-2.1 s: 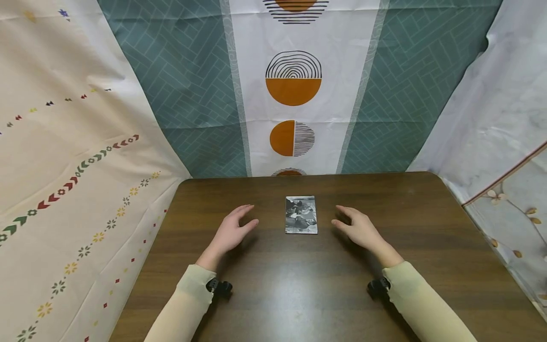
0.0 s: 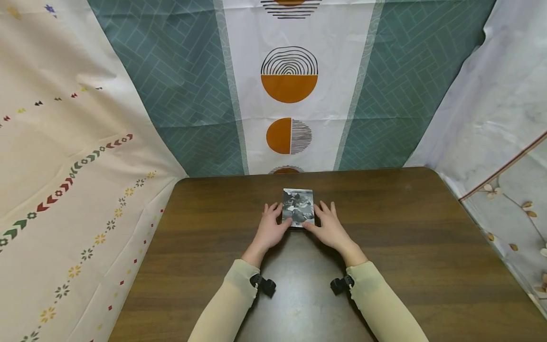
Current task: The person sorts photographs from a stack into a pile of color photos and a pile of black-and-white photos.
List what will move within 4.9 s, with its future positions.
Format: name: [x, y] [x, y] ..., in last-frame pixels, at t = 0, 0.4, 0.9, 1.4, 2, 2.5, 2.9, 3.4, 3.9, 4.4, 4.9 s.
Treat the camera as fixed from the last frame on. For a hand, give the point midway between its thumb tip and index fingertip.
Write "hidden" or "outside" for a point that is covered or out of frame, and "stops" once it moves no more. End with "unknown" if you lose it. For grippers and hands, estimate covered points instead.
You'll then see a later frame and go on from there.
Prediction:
black-and-white photo of people: [298, 207] [292, 204] [278, 207] [252, 211] [233, 214] stops
left hand: [284, 211] [278, 207] [265, 211] [238, 216] [218, 220] [216, 220] [216, 220] [217, 219] [215, 220] [213, 219] [220, 216]
right hand: [307, 214] [303, 210] [289, 212] [262, 214] [242, 219] [239, 221] [240, 221] [240, 220] [241, 219] [250, 217] [272, 214]

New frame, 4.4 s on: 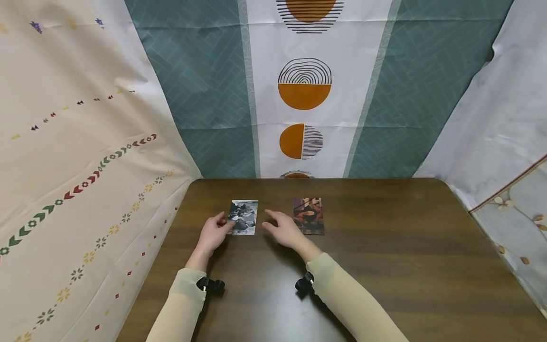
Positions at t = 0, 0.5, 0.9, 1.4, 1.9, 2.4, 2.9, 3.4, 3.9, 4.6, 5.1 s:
dark reddish color photo: [309, 216] [309, 216] [309, 216] [309, 216] [308, 212] [308, 212] [307, 212] [306, 212] [307, 213] [307, 209] [316, 207]
left hand: [225, 218] [233, 214] [256, 211] [290, 214] [293, 221] [294, 223] [293, 222] [293, 222] [293, 222] [293, 219] [302, 218]
right hand: [262, 217] [283, 215] [312, 208] [326, 215] [323, 219] [321, 220] [320, 219] [319, 219] [320, 219] [320, 215] [328, 212]

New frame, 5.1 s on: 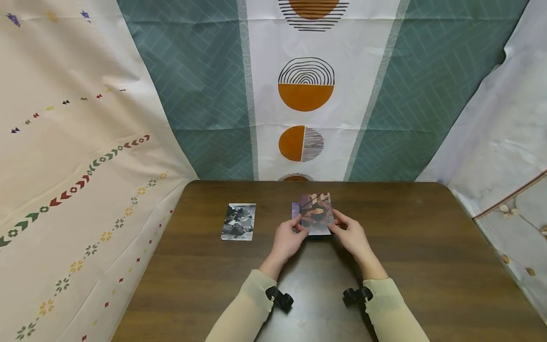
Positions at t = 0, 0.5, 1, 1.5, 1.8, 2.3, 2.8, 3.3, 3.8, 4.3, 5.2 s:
dark reddish color photo: [317, 214] [356, 220] [369, 224] [369, 225] [369, 226] [369, 225] [369, 226] [375, 226] stops
blue color photo of a figure in a dark dress: [297, 211] [297, 211] [297, 211] [297, 211] [297, 211] [297, 211] [297, 211] [297, 211] [297, 211] [308, 221] [310, 223]
left hand: [302, 223] [340, 226] [353, 230] [353, 232] [354, 233] [354, 232] [352, 230] [327, 220] [292, 225] stops
right hand: [329, 218] [366, 222] [380, 227] [380, 229] [379, 229] [380, 229] [381, 227] [359, 218] [322, 222] [320, 224] [319, 226]

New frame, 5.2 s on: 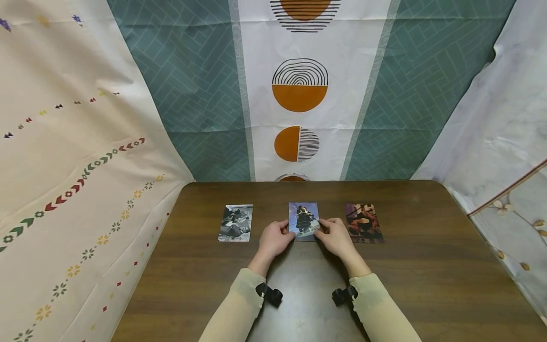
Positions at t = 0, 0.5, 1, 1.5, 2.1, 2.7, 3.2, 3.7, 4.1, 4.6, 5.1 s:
blue color photo of a figure in a dark dress: [303, 221] [303, 221] [303, 219] [304, 218] [314, 214] [337, 218] [350, 219] [359, 219] [363, 220] stops
left hand: [289, 227] [289, 227] [289, 227] [289, 225] [300, 222] [322, 224] [337, 229] [346, 229] [352, 232] stops
right hand: [316, 225] [315, 227] [315, 226] [314, 224] [325, 220] [348, 224] [360, 225] [367, 230] [372, 231] stops

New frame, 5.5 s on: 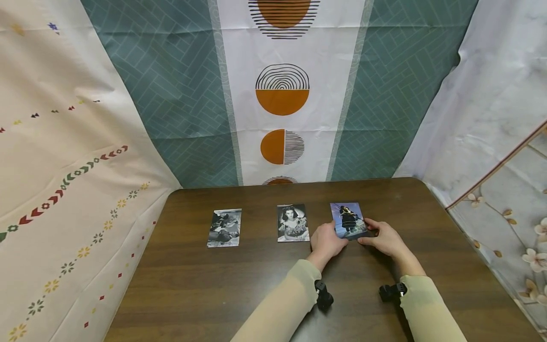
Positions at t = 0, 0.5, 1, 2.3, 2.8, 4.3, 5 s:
left hand: [340, 232] [340, 232] [340, 231] [327, 225] [302, 226] [277, 230] [279, 230]
right hand: [359, 230] [361, 231] [361, 232] [354, 220] [331, 222] [305, 227] [304, 226]

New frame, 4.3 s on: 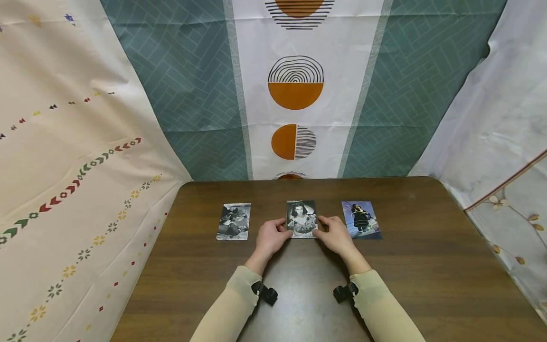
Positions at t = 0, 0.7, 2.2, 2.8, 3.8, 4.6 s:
black-and-white portrait photo of a woman: [302, 219] [302, 219] [294, 215] [276, 215] [240, 215] [232, 220]
left hand: [286, 226] [288, 226] [280, 222] [262, 222] [228, 224] [219, 231]
right hand: [315, 224] [314, 224] [303, 222] [284, 224] [248, 223] [240, 228]

